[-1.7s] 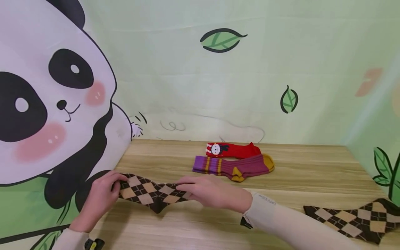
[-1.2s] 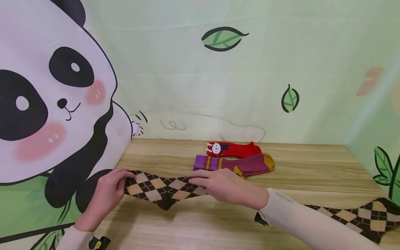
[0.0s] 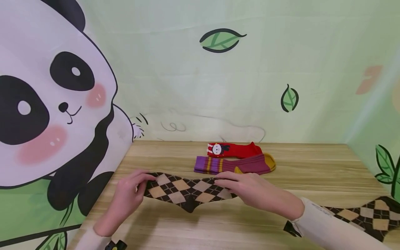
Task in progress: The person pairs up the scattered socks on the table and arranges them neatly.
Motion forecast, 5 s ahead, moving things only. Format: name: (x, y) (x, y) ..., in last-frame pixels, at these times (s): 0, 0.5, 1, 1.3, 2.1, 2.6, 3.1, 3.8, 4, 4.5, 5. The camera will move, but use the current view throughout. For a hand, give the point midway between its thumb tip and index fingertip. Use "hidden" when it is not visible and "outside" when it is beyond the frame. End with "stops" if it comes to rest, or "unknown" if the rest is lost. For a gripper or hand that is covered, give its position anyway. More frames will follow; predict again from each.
brown argyle sock: (188, 192) (199, 195) (208, 197) (214, 199) (229, 208) (236, 212) (243, 215) (246, 218) (247, 219) stops
left hand: (152, 175) (161, 178) (170, 180) (176, 180) (191, 187) (196, 192) (202, 196) (205, 201) (206, 202) stops
right hand: (221, 182) (228, 186) (236, 189) (241, 191) (255, 197) (260, 200) (265, 201) (267, 203) stops

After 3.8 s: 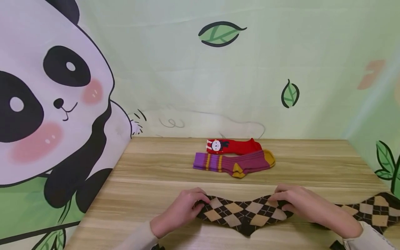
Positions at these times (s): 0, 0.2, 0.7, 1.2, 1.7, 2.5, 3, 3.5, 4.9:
brown argyle sock: (245, 215) (245, 216) (247, 217) (248, 217) (248, 216) (248, 216) (249, 217) (250, 218) (230, 208)
left hand: (205, 197) (205, 199) (206, 201) (206, 202) (206, 201) (206, 202) (207, 201) (209, 197) (277, 182)
right hand: (266, 200) (267, 201) (268, 200) (269, 200) (269, 200) (270, 200) (270, 200) (271, 194) (333, 178)

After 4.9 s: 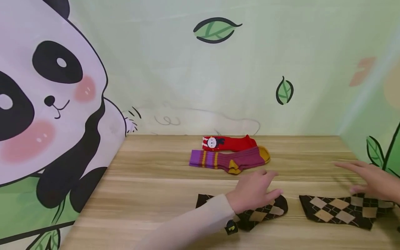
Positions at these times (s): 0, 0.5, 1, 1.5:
left hand: (272, 178) (295, 182) (307, 191) (312, 196)
right hand: (325, 173) (339, 178) unknown

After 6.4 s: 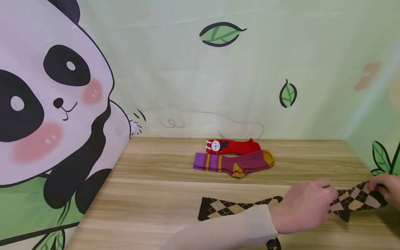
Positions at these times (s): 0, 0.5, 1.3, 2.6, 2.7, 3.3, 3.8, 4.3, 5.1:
brown argyle sock: (345, 201) (335, 199) (316, 191) (276, 188) (275, 189) (270, 191) (262, 193) (256, 195) (250, 198)
left hand: (314, 202) (308, 189) (280, 179) (231, 175) (229, 175) (224, 178) (217, 180) (211, 182) (205, 186)

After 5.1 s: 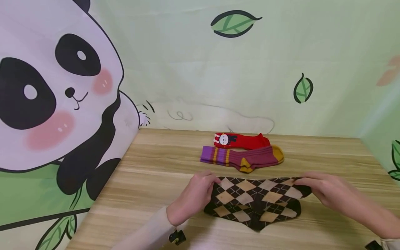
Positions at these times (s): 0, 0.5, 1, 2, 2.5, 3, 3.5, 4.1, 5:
brown argyle sock: (258, 193) (257, 195) (256, 197) (255, 200) (255, 202) stops
left hand: (212, 179) (212, 180) (212, 182) (211, 184) (211, 186) (211, 187) stops
right hand: (293, 181) (292, 183) (291, 185) (290, 187) (289, 190) (286, 191) (284, 192) (284, 193) (288, 193)

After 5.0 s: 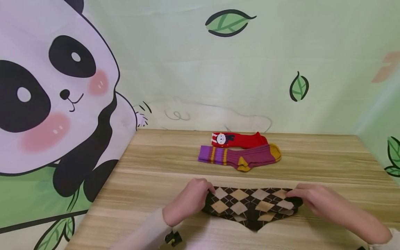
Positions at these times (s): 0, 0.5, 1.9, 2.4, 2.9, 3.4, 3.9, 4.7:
brown argyle sock: (254, 225) (254, 225) (253, 226) (254, 226) (253, 224) (251, 217) (248, 208) (244, 196)
brown argyle sock: (251, 202) (251, 205) (251, 206) (252, 206) (251, 204) (249, 199) (246, 190) (243, 180)
left hand: (206, 187) (207, 191) (221, 200) (219, 208) (219, 205) (218, 200) (215, 192) (214, 181)
right hand: (286, 191) (281, 196) (266, 204) (268, 206) (267, 203) (265, 197) (260, 189) (257, 179)

